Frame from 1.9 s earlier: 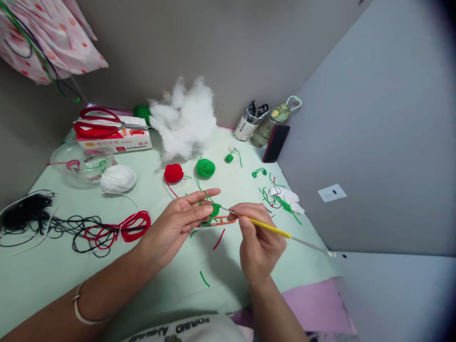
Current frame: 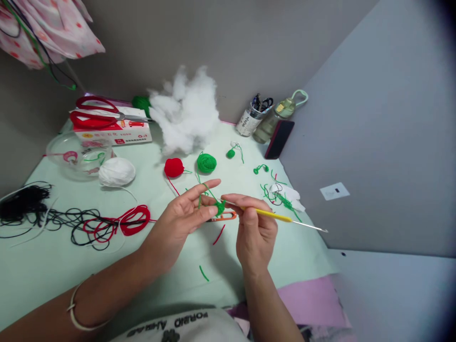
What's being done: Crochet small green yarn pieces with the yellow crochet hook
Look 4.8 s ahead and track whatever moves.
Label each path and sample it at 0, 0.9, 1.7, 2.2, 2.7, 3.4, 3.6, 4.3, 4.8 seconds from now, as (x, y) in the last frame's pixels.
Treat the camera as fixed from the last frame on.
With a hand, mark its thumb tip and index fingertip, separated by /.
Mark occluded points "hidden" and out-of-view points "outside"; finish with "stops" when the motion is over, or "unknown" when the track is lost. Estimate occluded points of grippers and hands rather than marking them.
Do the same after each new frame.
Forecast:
yellow crochet hook: (275, 217) (279, 212) (237, 260) (269, 215) (271, 207) (241, 240) (270, 209) (274, 207) (255, 260)
small green crochet piece with orange stitch marker: (219, 209) (218, 210) (224, 211) (219, 210) (220, 212) (215, 218) (213, 208) (218, 211) (216, 212)
left hand: (221, 202)/(220, 181) (219, 206)/(219, 183) (227, 209)/(226, 189) (224, 206)/(226, 189) (224, 209)/(226, 188) (223, 203)/(226, 188) (219, 199)/(221, 183) (219, 208)/(223, 192) (221, 212)/(221, 185)
right hand: (248, 206)/(236, 206) (250, 206)/(236, 207) (221, 219)/(213, 215) (237, 205)/(227, 204) (247, 203)/(236, 206) (226, 211)/(217, 204) (245, 203)/(235, 203) (250, 204)/(238, 205) (231, 227)/(220, 219)

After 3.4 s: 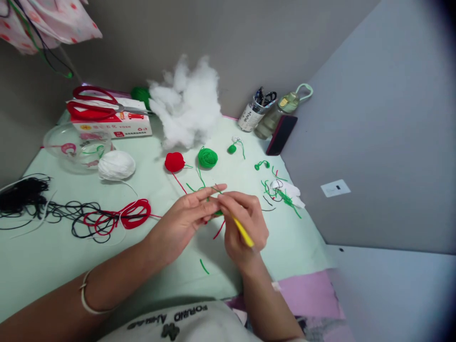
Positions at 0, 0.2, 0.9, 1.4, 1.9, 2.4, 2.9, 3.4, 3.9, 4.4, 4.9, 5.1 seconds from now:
yellow crochet hook: (244, 235) (275, 204) (278, 202) (259, 254) (267, 240) (237, 243) (272, 203) (284, 227) (271, 212) (280, 212) (276, 201) (280, 224)
small green crochet piece with orange stitch marker: (217, 213) (216, 203) (221, 206) (219, 206) (222, 206) (217, 213) (223, 205) (219, 206) (223, 207) (218, 204) stops
left hand: (226, 198)/(229, 183) (222, 194)/(224, 178) (222, 202)/(226, 187) (224, 207)/(224, 179) (224, 199)/(229, 187) (225, 199)/(226, 182) (224, 200)/(230, 184) (220, 204)/(224, 184) (225, 202)/(228, 183) (221, 195)/(226, 183) (220, 201)/(226, 186) (222, 204)/(225, 185)
right hand: (229, 206)/(221, 198) (248, 198)/(238, 198) (254, 199)/(241, 200) (234, 222)/(224, 214) (236, 217)/(229, 207) (225, 211)/(216, 205) (246, 198)/(236, 197) (244, 215)/(233, 207) (244, 202)/(233, 203) (248, 202)/(240, 201) (252, 198)/(239, 202) (243, 212)/(232, 206)

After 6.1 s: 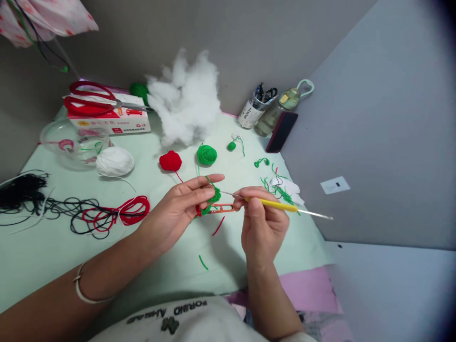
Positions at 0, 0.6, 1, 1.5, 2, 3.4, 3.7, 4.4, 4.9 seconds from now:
yellow crochet hook: (279, 205) (280, 205) (286, 213) (272, 220) (271, 194) (280, 217) (274, 199) (258, 237) (236, 240)
small green crochet piece with orange stitch marker: (214, 199) (218, 202) (218, 201) (216, 200) (222, 203) (216, 199) (224, 202) (223, 206) (215, 210)
left hand: (219, 189)/(224, 179) (220, 199)/(225, 185) (221, 194)/(226, 180) (219, 191)/(227, 184) (223, 200)/(229, 186) (219, 191)/(226, 184) (225, 201)/(230, 185) (224, 198)/(228, 184) (224, 198)/(228, 182)
right hand: (247, 197)/(237, 195) (248, 200)/(236, 197) (250, 201)/(238, 198) (240, 204)/(231, 196) (251, 192)/(238, 196) (245, 202)/(236, 197) (246, 194)/(235, 194) (231, 209)/(222, 201) (225, 210)/(217, 199)

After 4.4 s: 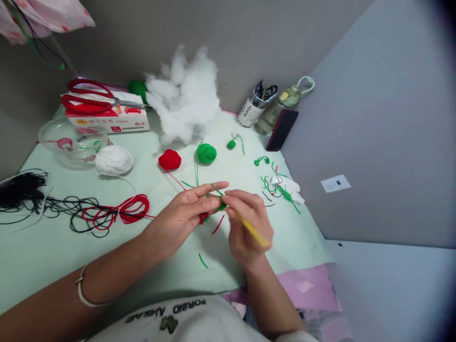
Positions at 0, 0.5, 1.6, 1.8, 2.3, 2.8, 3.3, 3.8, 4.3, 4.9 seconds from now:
yellow crochet hook: (256, 235) (235, 237) (259, 231) (276, 207) (286, 211) (277, 200) (271, 194) (282, 203) (284, 206) (284, 214)
small green crochet piece with orange stitch marker: (222, 204) (214, 208) (220, 200) (222, 202) (215, 196) (221, 200) (223, 202) (218, 203) (217, 202) (221, 204)
left hand: (222, 196)/(227, 182) (223, 195)/(227, 180) (220, 193)/(226, 182) (225, 197)/(227, 177) (218, 188)/(224, 176) (224, 198)/(229, 183) (224, 198)/(230, 184) (225, 196)/(227, 189) (222, 196)/(225, 196) (228, 199)/(227, 180)
right hand: (230, 207)/(220, 199) (223, 208)/(215, 197) (230, 208)/(221, 199) (247, 197)/(236, 197) (250, 197)/(240, 193) (248, 193)/(237, 193) (253, 190)/(241, 193) (254, 193)/(243, 192) (254, 196)/(243, 196) (249, 201)/(238, 199)

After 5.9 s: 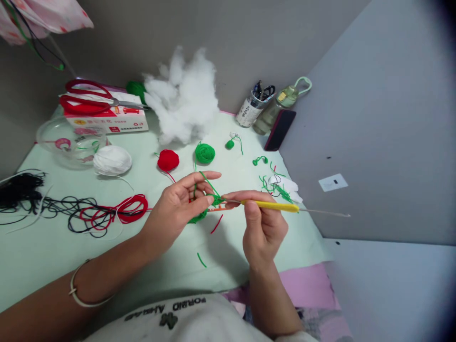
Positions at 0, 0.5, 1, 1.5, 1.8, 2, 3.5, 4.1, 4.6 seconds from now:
yellow crochet hook: (281, 207) (262, 241) (272, 206) (277, 204) (270, 196) (275, 197) (271, 196) (260, 229) (236, 238)
small green crochet piece with orange stitch marker: (217, 200) (216, 199) (220, 202) (216, 200) (222, 201) (219, 201) (223, 200) (220, 201) (210, 214)
left hand: (216, 195)/(220, 176) (223, 199)/(220, 179) (223, 196)/(227, 177) (219, 191)/(224, 178) (222, 198)/(228, 185) (218, 196)/(224, 183) (224, 198)/(230, 182) (221, 194)/(228, 184) (222, 195)/(227, 182)
right hand: (247, 200)/(233, 199) (228, 214)/(220, 202) (245, 197)/(232, 196) (246, 196)/(236, 194) (250, 192)/(238, 192) (253, 195)/(240, 196) (248, 191)/(237, 191) (233, 206)/(224, 198) (225, 207)/(214, 200)

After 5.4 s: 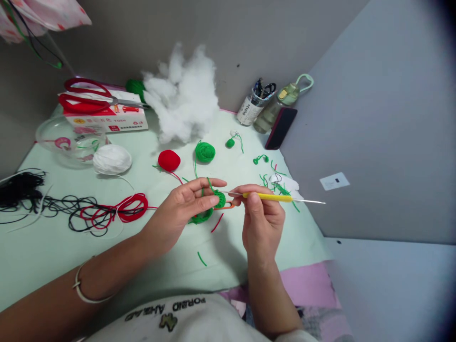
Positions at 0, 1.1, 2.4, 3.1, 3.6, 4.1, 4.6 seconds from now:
yellow crochet hook: (274, 198) (279, 202) (283, 207) (285, 205) (283, 201) (259, 226) (270, 192)
left hand: (222, 195)/(226, 185) (221, 193)/(233, 187) (222, 195)/(225, 177) (222, 193)/(226, 173) (221, 193)/(224, 176) (220, 190)/(228, 181) (220, 194)/(225, 178)
right hand: (250, 192)/(238, 192) (251, 194)/(240, 194) (255, 199)/(242, 198) (253, 196)/(240, 195) (257, 195)/(242, 197) (232, 203)/(224, 195) (251, 189)/(240, 191)

